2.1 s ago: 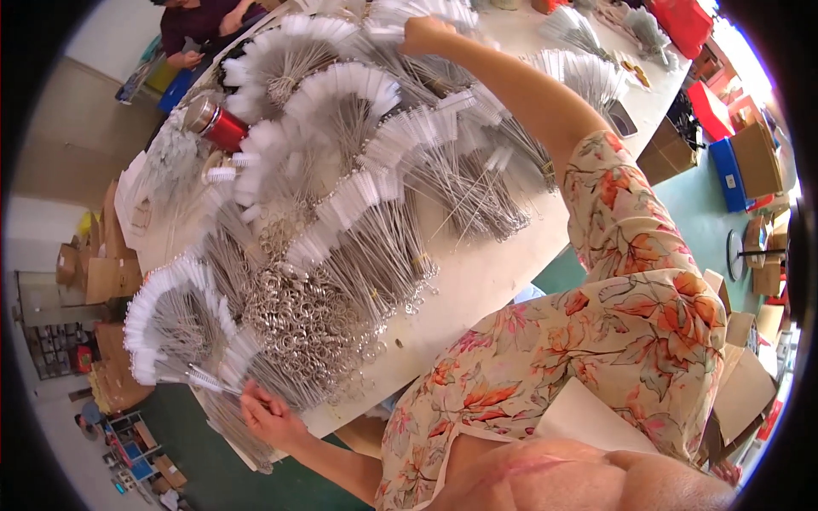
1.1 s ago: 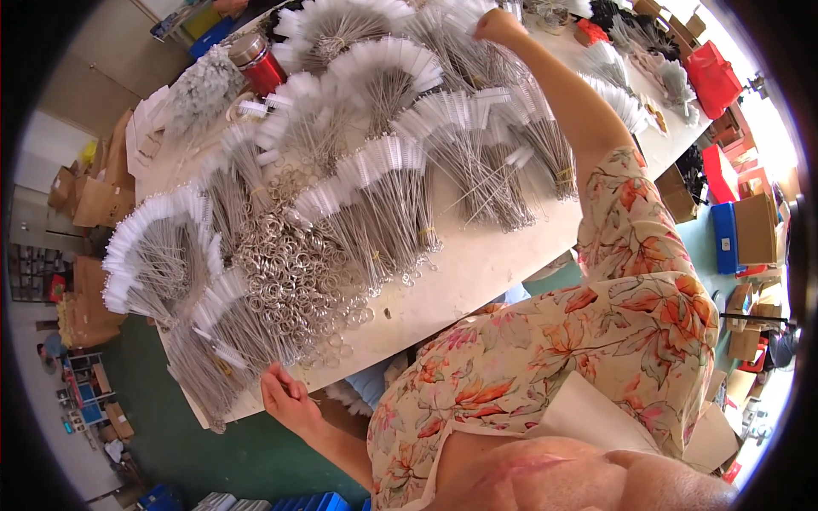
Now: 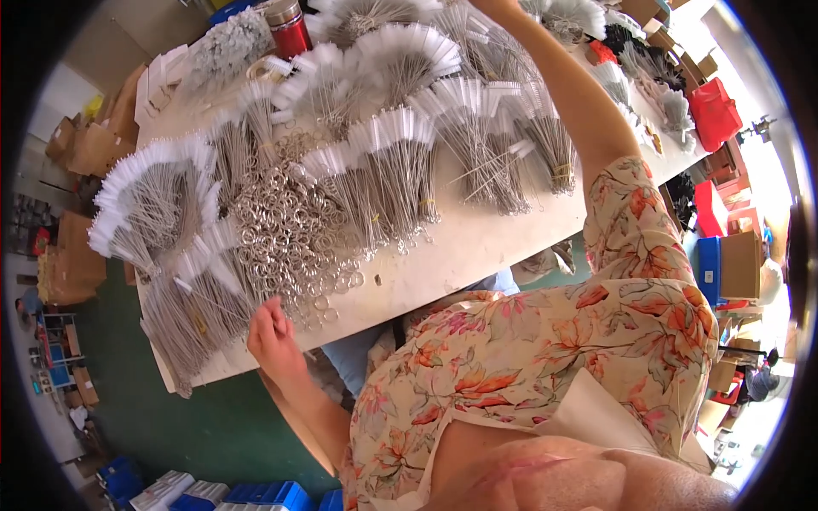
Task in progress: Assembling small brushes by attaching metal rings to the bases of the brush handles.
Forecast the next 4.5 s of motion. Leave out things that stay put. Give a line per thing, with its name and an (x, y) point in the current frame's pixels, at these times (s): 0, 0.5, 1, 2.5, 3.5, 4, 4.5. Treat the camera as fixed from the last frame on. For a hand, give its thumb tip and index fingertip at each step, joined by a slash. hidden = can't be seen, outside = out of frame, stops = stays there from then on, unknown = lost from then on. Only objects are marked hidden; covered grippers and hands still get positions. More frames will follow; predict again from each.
bunch of white-bristled wire brushes: (233, 284) (321, 181) (457, 254) (381, 267) (344, 290) (400, 264) (436, 264)
metal ring: hidden hidden hidden (322, 272) (310, 296) (318, 294) (367, 304)
left hand: (259, 310)/(272, 299) (331, 213)/(326, 199) (413, 269)/(410, 257) (313, 263)/(309, 257) (316, 303)/(297, 283) (316, 296)/(311, 273) (214, 288)/(213, 299)
right hand: outside (335, 211)/(324, 205) (414, 206)/(406, 215) (335, 285)/(331, 280) (321, 290)/(321, 295) (343, 294)/(340, 287) (385, 299)/(380, 295)

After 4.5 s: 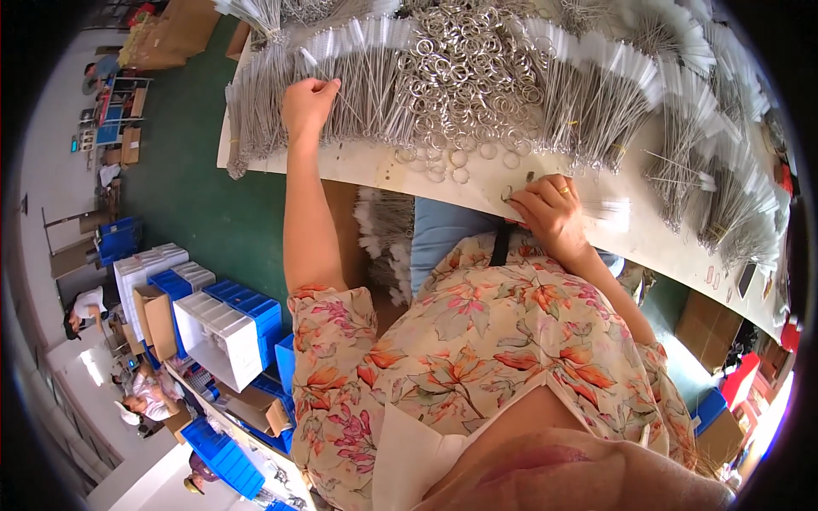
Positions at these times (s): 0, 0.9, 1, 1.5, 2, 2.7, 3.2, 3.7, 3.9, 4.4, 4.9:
metal ring: (507, 194) (527, 198) (527, 198) (527, 198) (527, 198) (527, 198) (527, 198) (527, 198) (527, 198) hidden hidden
bunch of white-bristled wire brushes: hidden hidden hidden (237, 75) (245, 77) (324, 60) (390, 49) (409, 66) (419, 65) (580, 52) (554, 195)
left hand: (335, 80)/(325, 91) (245, 102)/(239, 108) (243, 100)/(238, 106) (246, 99)/(243, 104) (257, 104)/(263, 95) (339, 104)/(347, 95) (392, 86)/(406, 87) (408, 103)/(423, 106) (417, 106)/(433, 110) (590, 112)/(596, 96) (571, 152)/(584, 139)
right hand: (521, 202)/(522, 195) (594, 71)/(598, 71) (597, 67)/(599, 69) (609, 62)/(612, 67) (690, 169)/(692, 171) (723, 131)/(727, 132) (757, 212)/(756, 219) (747, 206)/(753, 215) (772, 214)/(774, 221) (666, 87)/(647, 72) (599, 101)/(574, 99)

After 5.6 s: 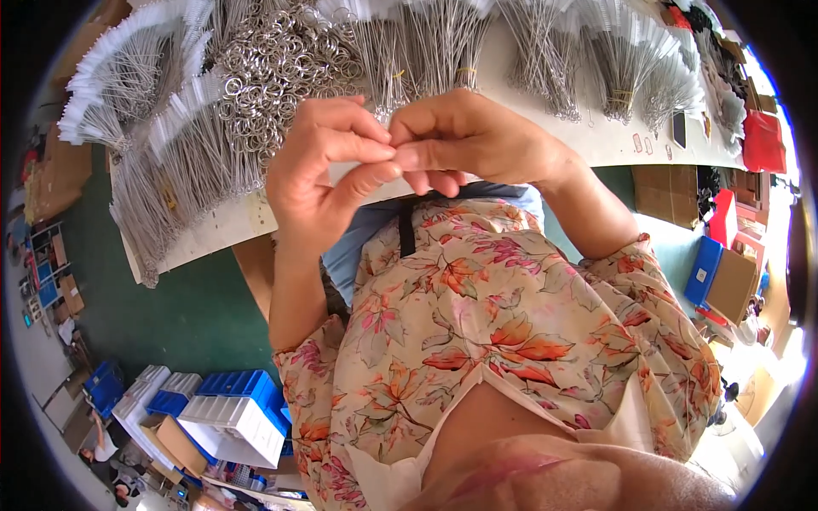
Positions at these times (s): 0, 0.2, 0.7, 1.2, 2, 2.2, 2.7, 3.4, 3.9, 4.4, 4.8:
bunch of white-bristled wire brushes: (452, 152) (452, 152) (470, 144) (391, 173) (363, 152) (381, 180) (306, 144) (274, 209) (236, 314) (298, 267) hidden
metal ring: hidden hidden (357, 153) (344, 166) (325, 126) (321, 123) (285, 121) (225, 212) (214, 313) hidden hidden
bunch of white-bristled wire brushes: (415, 151) (509, 140) (415, 163) (395, 177) (367, 158) (386, 187) (303, 152) (265, 233) (234, 324) (300, 267) hidden
left hand: (401, 172)/(387, 145) (404, 173)/(384, 155) (358, 161)/(353, 154) (327, 171)/(335, 141) (313, 142)/(299, 90) (298, 132)/(298, 71) (263, 132)/(273, 112) (201, 202)/(222, 182) (203, 299)/(216, 287) (322, 241)/(320, 237) (286, 271)/(289, 267)
right hand: (402, 162)/(405, 179) (506, 150)/(501, 154) (405, 182)/(396, 176) (372, 172)/(367, 180) (353, 123)/(337, 124) (351, 137)/(340, 130) (329, 130)/(321, 126) (269, 209)/(267, 200) (312, 213)/(312, 209) (358, 209)/(353, 207) (350, 229)/(348, 228)

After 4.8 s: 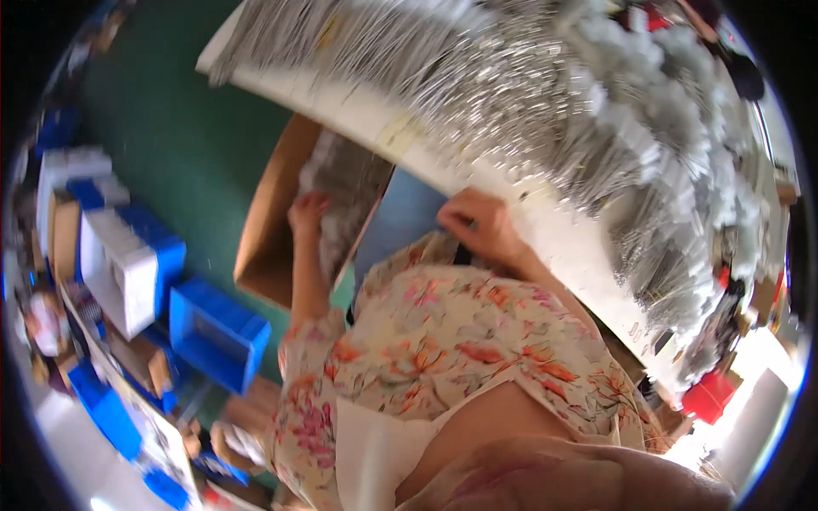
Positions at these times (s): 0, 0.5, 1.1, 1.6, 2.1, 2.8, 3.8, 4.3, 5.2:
bunch of white-bristled wire brushes: hidden hidden outside outside outside outside (523, 221) (624, 254) (552, 220)
left hand: (311, 197)/(314, 196) outside outside outside outside (366, 12)/(385, 24) (583, 148)/(589, 139) (511, 241)/(522, 228) (486, 170)/(496, 165)
right hand: (442, 220)/(443, 218) (592, 171)/(589, 161) (624, 54)/(622, 56) (745, 77)/(737, 74) (696, 184)/(696, 187) (679, 133)/(677, 138) (611, 171)/(599, 151) (566, 235)/(567, 235) (535, 195)/(529, 188)

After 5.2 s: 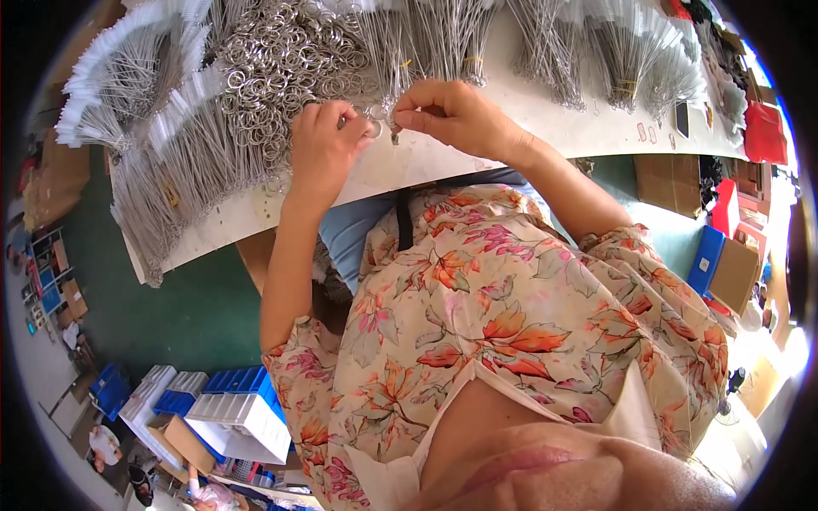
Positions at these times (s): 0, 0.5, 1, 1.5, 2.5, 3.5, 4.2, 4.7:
bunch of white-bristled wire brushes: (447, 118) (454, 131) (466, 102) (354, 147) (460, 136) (442, 136) stops
metal ring: (371, 128) (356, 124) (334, 161) (314, 138) (377, 174) stops
bunch of white-bristled wire brushes: hidden hidden hidden hidden hidden (188, 110) (156, 114) (176, 104)
left hand: (361, 133)/(362, 124) (341, 121)/(339, 105) (335, 174)/(328, 131) (311, 158)/(296, 118) (127, 202)/(125, 214) (201, 127)/(196, 135) (170, 140)/(173, 136) (194, 130)/(212, 114)
right hand: (402, 119)/(399, 116) (376, 152)/(366, 143) (381, 186)/(358, 174) (331, 145)/(327, 149) (413, 153)/(406, 148) outside (715, 60)/(702, 51) unknown

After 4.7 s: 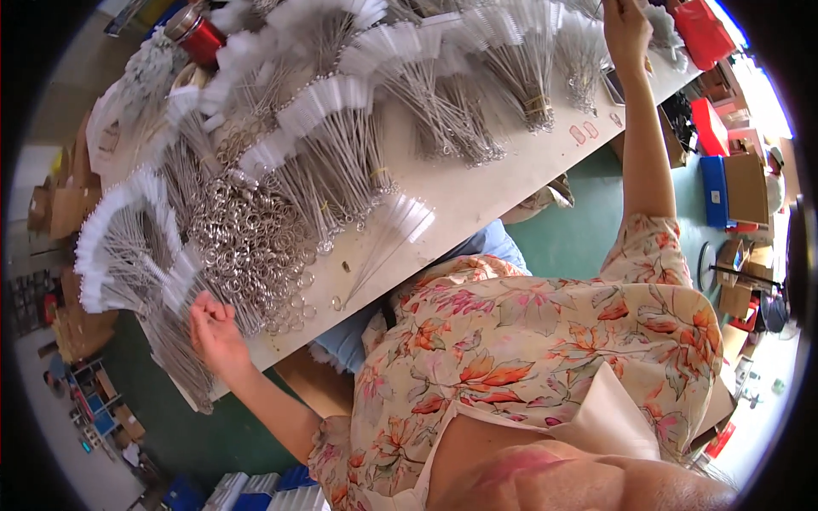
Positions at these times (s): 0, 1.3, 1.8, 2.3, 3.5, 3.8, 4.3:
bunch of white-bristled wire brushes: (386, 249) (386, 249) (386, 249) (354, 264) (325, 293) (288, 292) (298, 340)
metal ring: (337, 303) (337, 303) (339, 287) (306, 284) (276, 275) (265, 280) (256, 331)
bunch of white-bristled wire brushes: (173, 284) (350, 257) (511, 158) (363, 269) (326, 291) (290, 293) (300, 341)
left hand: (195, 302)/(204, 285) (346, 277)/(317, 241) (344, 292)/(336, 295) (295, 288)/(295, 270) (270, 272)/(259, 244) (257, 282)/(262, 269) (244, 323)/(247, 305)
right hand: outside (341, 262)/(344, 269) (457, 193)/(454, 190) (337, 281)/(335, 283) (301, 268)/(297, 263) (295, 273)/(294, 272) (282, 320)/(279, 316)

